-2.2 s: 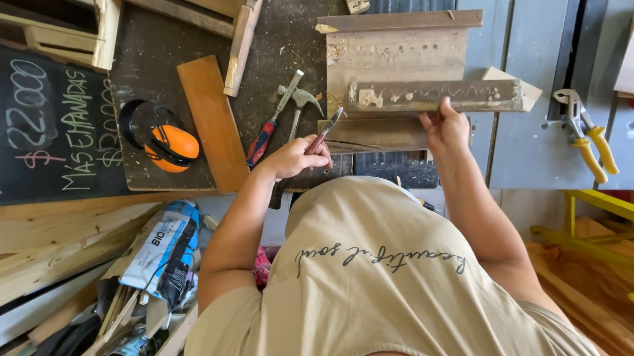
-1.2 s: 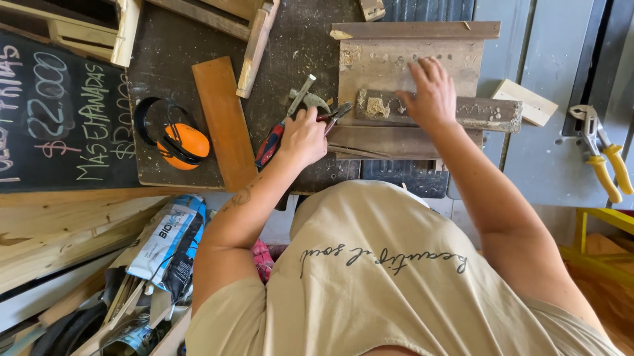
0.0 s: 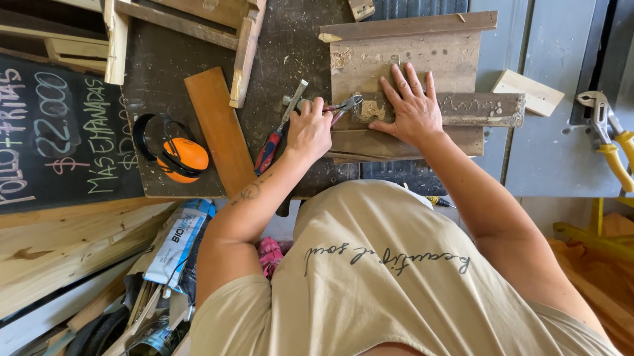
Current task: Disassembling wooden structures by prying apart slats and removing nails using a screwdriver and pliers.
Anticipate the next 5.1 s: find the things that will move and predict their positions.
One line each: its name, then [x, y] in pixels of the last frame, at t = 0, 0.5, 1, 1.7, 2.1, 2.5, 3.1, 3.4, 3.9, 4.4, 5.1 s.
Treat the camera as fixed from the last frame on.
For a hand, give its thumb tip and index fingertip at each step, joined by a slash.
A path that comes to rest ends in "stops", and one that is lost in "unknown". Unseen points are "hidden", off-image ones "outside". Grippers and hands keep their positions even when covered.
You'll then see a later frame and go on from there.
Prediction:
red-handled pliers: [340, 108] [338, 111] [336, 109] [339, 111] [337, 110] [341, 113] [355, 134] [356, 135] [338, 155] [336, 162] [342, 107]
small metal nail: hidden hidden [356, 101] [354, 97] [354, 93] [364, 103] [377, 119] [380, 114] hidden hidden hidden
left hand: [323, 126]/[325, 120] [324, 141]/[325, 143] [317, 126]/[318, 123] [317, 143]/[318, 139] [315, 143]/[317, 133] [314, 139]/[317, 134] [346, 165]/[355, 162] [350, 167]/[357, 164] [341, 182]/[346, 184] [340, 189]/[347, 190] [358, 128]/[366, 128]
right hand: [368, 126]/[380, 76] [368, 129]/[382, 90] [369, 130]/[382, 92] [368, 126]/[374, 79] [368, 127]/[374, 81] [367, 130]/[374, 86] [368, 133]/[373, 124] [379, 119]/[382, 121] [392, 83]/[407, 70] [407, 69]/[409, 73] outside

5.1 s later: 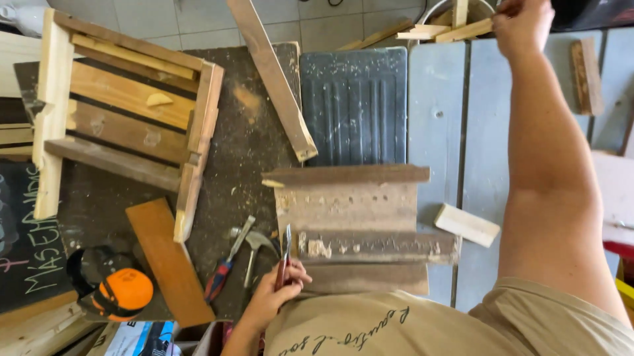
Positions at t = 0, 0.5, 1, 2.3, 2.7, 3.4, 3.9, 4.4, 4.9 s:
red-handled pliers: [284, 258] [287, 222] [272, 262] [241, 276] stops
dark wooden slat with glue residue: [378, 246] [378, 246] [378, 246] [238, 296] [168, 262] [162, 273] stops
wooden panel with two edge slats: [349, 227] [349, 227] [349, 227] [345, 222] [355, 200] [347, 204] [345, 207] stops
left hand: [300, 286]/[309, 285] [302, 247]/[311, 250] [290, 281]/[295, 276] [217, 341]/[210, 349] [190, 295]/[190, 298] [248, 290]/[238, 285] [277, 268]/[273, 273] [276, 271]/[275, 271] [253, 281]/[234, 277]

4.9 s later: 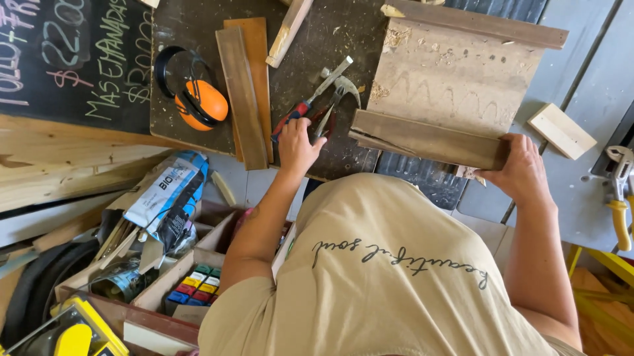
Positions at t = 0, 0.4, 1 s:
red-handled pliers: [323, 117] [323, 117] [362, 78]
left hand: [326, 138]/[310, 127] [336, 133]/[322, 122] [350, 97]/[349, 90]
right hand: [475, 176]/[507, 139] [461, 145]/[481, 124] [429, 103]/[460, 70]

